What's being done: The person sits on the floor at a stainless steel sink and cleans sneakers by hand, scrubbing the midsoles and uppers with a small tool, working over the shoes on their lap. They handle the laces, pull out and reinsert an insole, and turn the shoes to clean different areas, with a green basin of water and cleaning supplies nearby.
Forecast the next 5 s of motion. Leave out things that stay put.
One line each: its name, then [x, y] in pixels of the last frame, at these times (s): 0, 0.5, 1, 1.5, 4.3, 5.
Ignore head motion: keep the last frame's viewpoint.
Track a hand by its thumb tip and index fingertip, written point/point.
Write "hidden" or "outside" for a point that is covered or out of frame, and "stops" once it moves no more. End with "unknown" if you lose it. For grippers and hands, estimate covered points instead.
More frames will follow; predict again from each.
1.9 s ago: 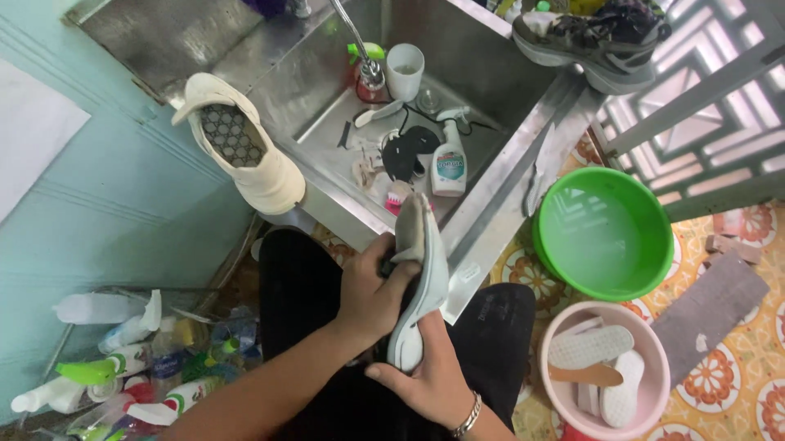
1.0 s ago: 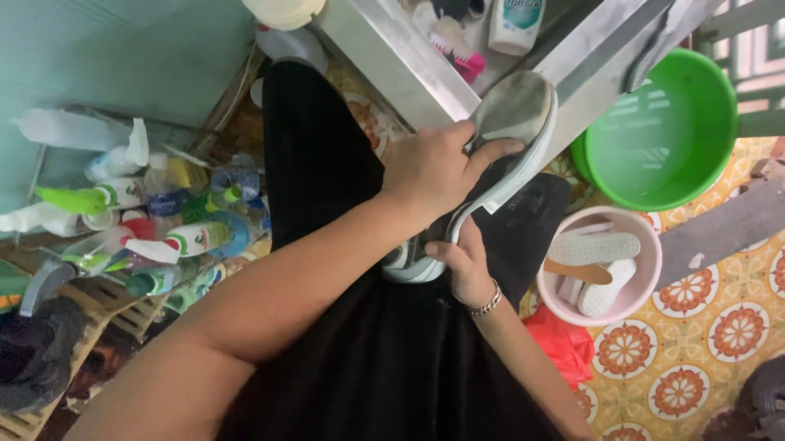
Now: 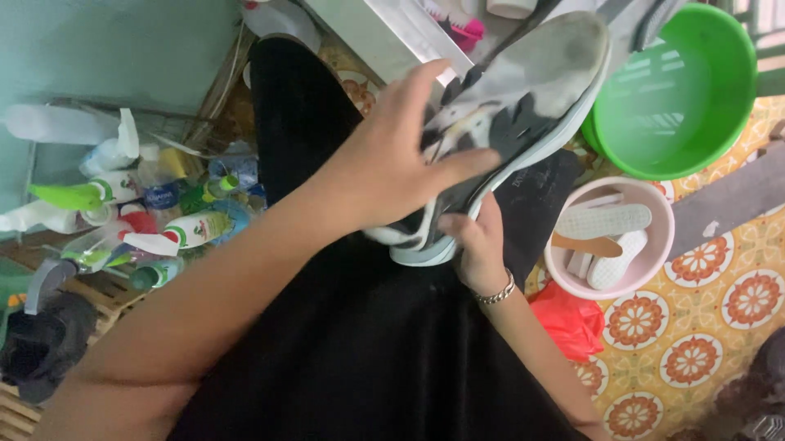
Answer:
white and black unlaced sneaker: [500, 132] [475, 175] [463, 183] [506, 131] outside hidden
left hand: [484, 160]/[449, 70] [450, 264]/[457, 187] [441, 238]/[441, 219] [437, 225]/[426, 227] outside [512, 55]/[518, 37]
right hand: [453, 218]/[445, 179] [497, 204]/[449, 189] [481, 215]/[442, 210] [474, 227]/[472, 192] [566, 137]/[558, 126] outside

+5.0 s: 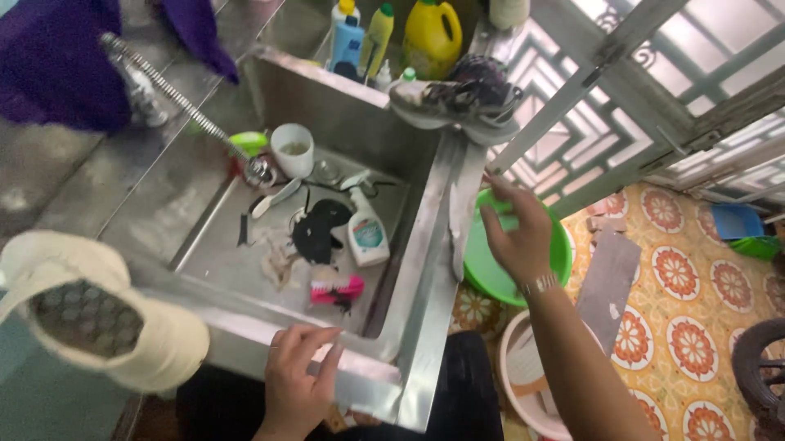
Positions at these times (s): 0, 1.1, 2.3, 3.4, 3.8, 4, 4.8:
grey-brown sneaker with black laces: [460, 100] [324, 386] [313, 411] [335, 418] [344, 409] [344, 409] [300, 346]
small dark scrubbing tool: hidden hidden hidden [421, 368] [423, 361] [417, 350] [364, 302]
left hand: [333, 351]/[332, 336] [327, 350]/[281, 306] [319, 398]/[324, 337] [368, 363]/[348, 323] [361, 366]/[305, 300] [362, 365]/[307, 308] [328, 318]/[318, 312]
right hand: [482, 207]/[490, 183] outside [428, 345]/[431, 341] [424, 375]/[425, 364] [427, 368]/[426, 360] [418, 360]/[421, 348] [366, 310]/[367, 302]

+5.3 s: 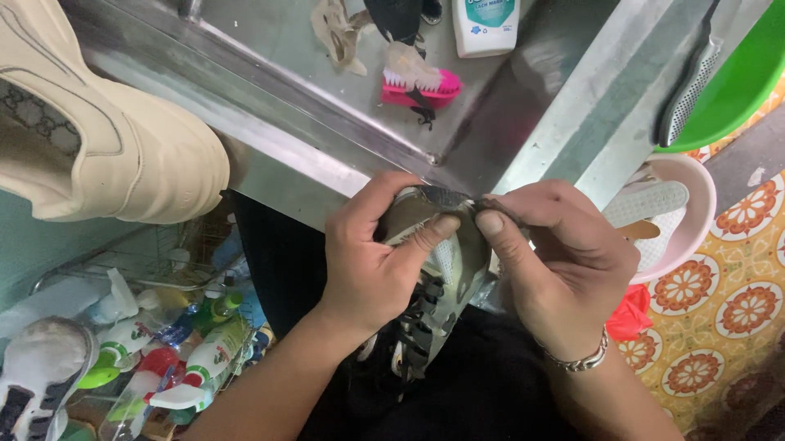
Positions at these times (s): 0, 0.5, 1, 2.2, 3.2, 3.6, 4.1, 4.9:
small dark scrubbing tool: [485, 205] [474, 210] [474, 213] [483, 217] [484, 228] [483, 230] [486, 236] [514, 199]
left hand: [455, 217]/[437, 195] [454, 220]/[437, 202] [458, 222]/[438, 200] [456, 219]/[437, 199] [452, 219]/[434, 199] [452, 217]/[431, 196] [454, 215]/[433, 195] [471, 307]/[428, 281]
right hand: [489, 219]/[497, 206] [481, 226]/[491, 205] [488, 230]/[493, 214] [494, 226]/[503, 222] [493, 226]/[506, 227] [493, 229]/[504, 231] [493, 233]/[508, 234] [508, 208]/[517, 201]

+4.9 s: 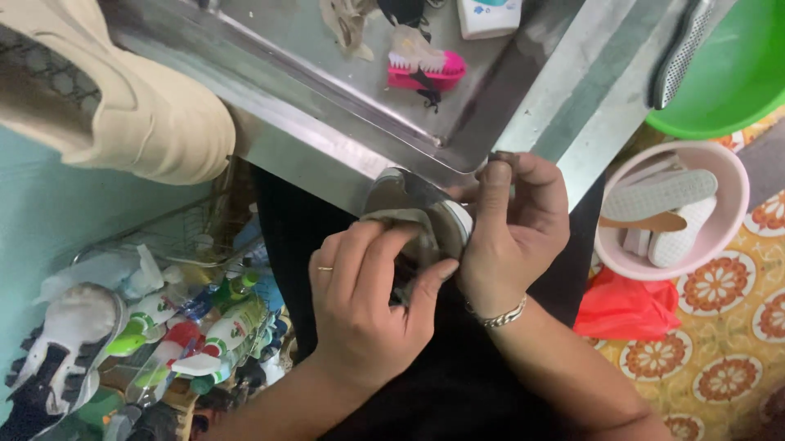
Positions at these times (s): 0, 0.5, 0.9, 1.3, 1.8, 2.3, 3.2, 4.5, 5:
grey-brown sneaker with black laces: [407, 245] [402, 245] [399, 237] [397, 228] [390, 227] [391, 231] [392, 229] stops
small dark scrubbing tool: [500, 158] [510, 168] [522, 194] [497, 182] [491, 184] [490, 193] [492, 210] [488, 225] [485, 233]
left hand: [453, 256]/[411, 229] [460, 251]/[442, 256] [462, 226]/[451, 234] [463, 220]/[456, 232] stops
right hand: [495, 167]/[504, 160] [506, 182]/[517, 177] [528, 200]/[529, 199] [504, 193]/[503, 198] [497, 191]/[506, 199] [501, 200]/[510, 205] [497, 215]/[510, 218] [494, 230]/[503, 229] [489, 239]/[499, 240]

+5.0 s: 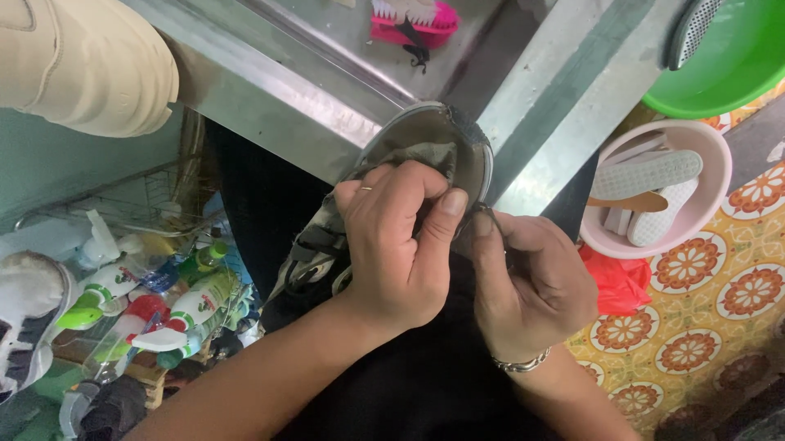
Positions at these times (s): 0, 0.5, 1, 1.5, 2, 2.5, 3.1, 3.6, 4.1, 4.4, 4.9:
grey-brown sneaker with black laces: [380, 202] [383, 200] [414, 184] [436, 210] [439, 233] [461, 228] [469, 228] [466, 224] stops
small dark scrubbing tool: [481, 209] [474, 226] [549, 178] [530, 137] [541, 134] [567, 179] [521, 209] [521, 215] [524, 218] [520, 227] [521, 208]
left hand: [458, 193]/[450, 205] [460, 193]/[450, 207] [436, 165]/[428, 186] [487, 201]/[462, 208] [465, 194]/[465, 226] [493, 179]/[476, 213] [495, 182]/[483, 212] [498, 185]/[488, 210] stops
right hand: [486, 217]/[497, 218] [476, 233]/[487, 232] [543, 186]/[552, 182] [525, 148]/[539, 152] [537, 147]/[544, 153] [561, 190]/[562, 190] [523, 218]/[533, 219] [522, 222]/[533, 225] [526, 226]/[537, 227] [524, 231]/[533, 233] [526, 218]/[534, 220]

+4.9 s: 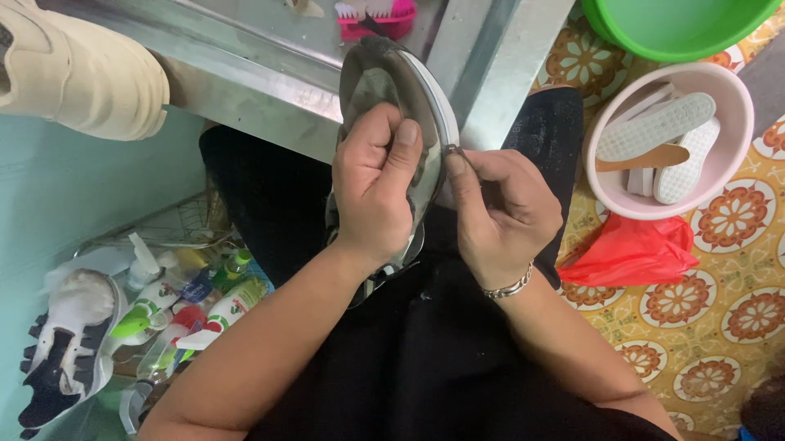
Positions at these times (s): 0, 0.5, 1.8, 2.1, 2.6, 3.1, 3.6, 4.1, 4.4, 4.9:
grey-brown sneaker with black laces: [392, 163] [393, 162] [393, 156] [394, 158] [392, 154] [396, 174] stops
small dark scrubbing tool: [451, 149] [449, 157] [457, 180] [445, 172] [439, 194] [464, 145] [453, 178] [448, 177] [448, 197] [448, 185]
left hand: [412, 124]/[415, 152] [413, 121]/[416, 152] [407, 118]/[412, 155] [407, 119]/[412, 156] [401, 113]/[408, 152] [423, 158]/[399, 155] [419, 171]/[407, 146] [433, 176]/[412, 142] [429, 174]/[407, 137] [429, 184]/[410, 134]
right hand: [458, 158]/[466, 158] [454, 161]/[461, 165] [460, 184]/[467, 186] [449, 177]/[457, 179] [448, 197]/[458, 198] [467, 160]/[467, 156] [455, 189]/[465, 189] [449, 185]/[459, 185] [451, 204]/[459, 204] [451, 193]/[461, 197]

